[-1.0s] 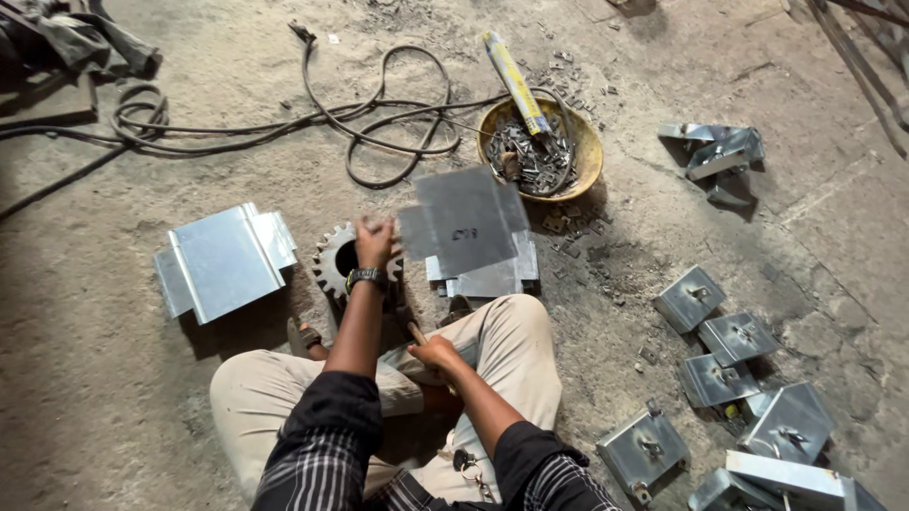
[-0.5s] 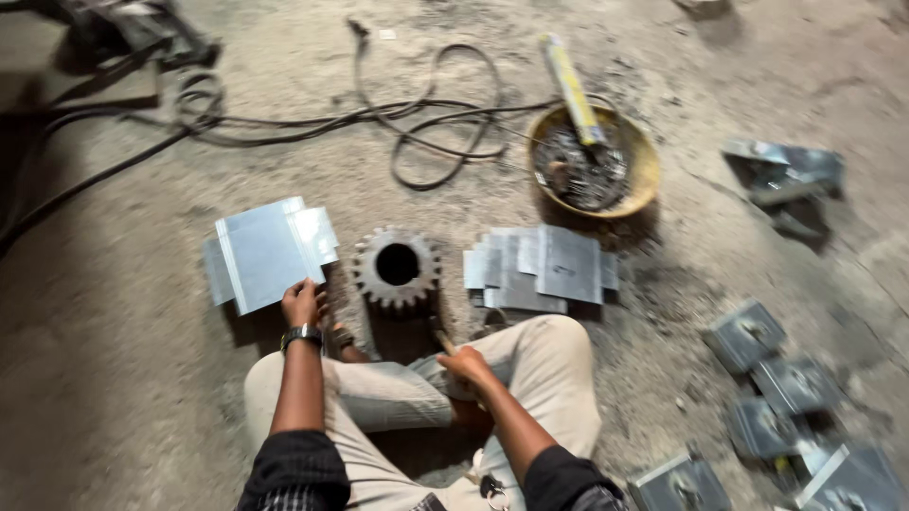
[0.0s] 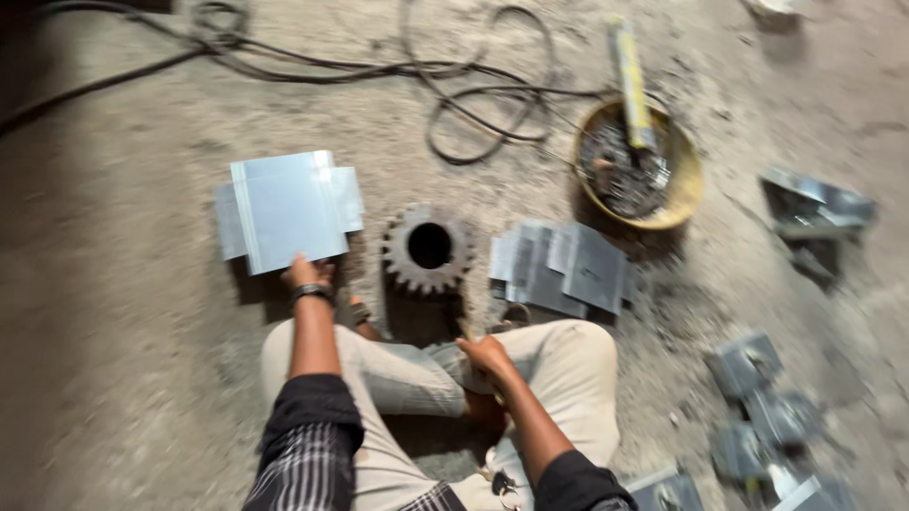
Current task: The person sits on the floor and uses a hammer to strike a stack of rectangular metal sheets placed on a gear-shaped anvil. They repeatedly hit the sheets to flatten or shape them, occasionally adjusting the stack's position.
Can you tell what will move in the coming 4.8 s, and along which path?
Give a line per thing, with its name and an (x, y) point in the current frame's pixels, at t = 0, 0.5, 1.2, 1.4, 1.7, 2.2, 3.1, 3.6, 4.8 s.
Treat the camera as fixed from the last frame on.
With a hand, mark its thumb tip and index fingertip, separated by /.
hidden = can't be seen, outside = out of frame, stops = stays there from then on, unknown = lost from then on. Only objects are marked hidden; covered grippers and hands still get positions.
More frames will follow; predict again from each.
wooden-handled hammer: (463, 329) (450, 351) (474, 391) (474, 391) (474, 391) (474, 391) (476, 339) (535, 285) (471, 274)
gray metal sheet with black writing: (594, 270) (594, 270) (611, 270) (613, 265) (579, 262) (559, 284) stops
shiny tabbed metal sheet: (288, 212) (290, 224) (419, 265) (419, 264) (420, 261) (415, 268) (416, 275) (424, 281) (428, 297)
left hand: (300, 251)/(301, 252) (301, 239)/(305, 244) (433, 314)/(437, 302) (430, 310)/(435, 297) (432, 308)/(437, 295) (426, 312)/(437, 294) (440, 273)/(410, 245) (426, 283)/(390, 248) (448, 323)/(429, 257)
right hand: (460, 342)/(475, 366) (459, 376)/(472, 367) (636, 300)/(630, 298) (636, 296)/(637, 290) (600, 292)/(599, 289) (500, 342)/(498, 334) (493, 359)/(491, 351) (531, 306)/(537, 306) (483, 293)/(483, 293)

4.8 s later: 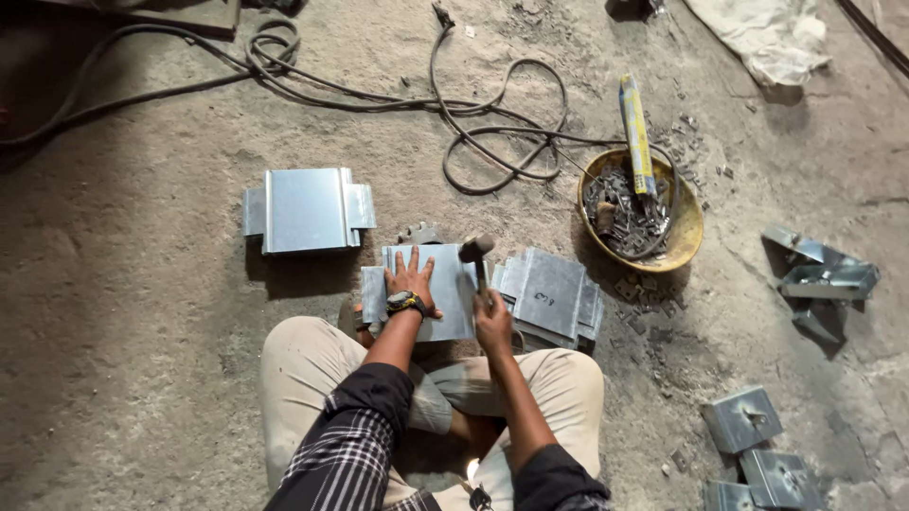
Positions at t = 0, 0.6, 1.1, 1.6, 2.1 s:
wooden-handled hammer: (479, 265) (581, 211) (659, 184) (571, 222) (690, 168)
left hand: (443, 320)/(432, 255) (450, 320)/(440, 254) (428, 290)/(384, 249) (409, 281)/(366, 269) (410, 280)/(368, 269)
right hand: (480, 294)/(480, 295) (540, 237)/(532, 240) (626, 233)/(604, 238) (541, 248)/(538, 252) (613, 225)/(601, 232)

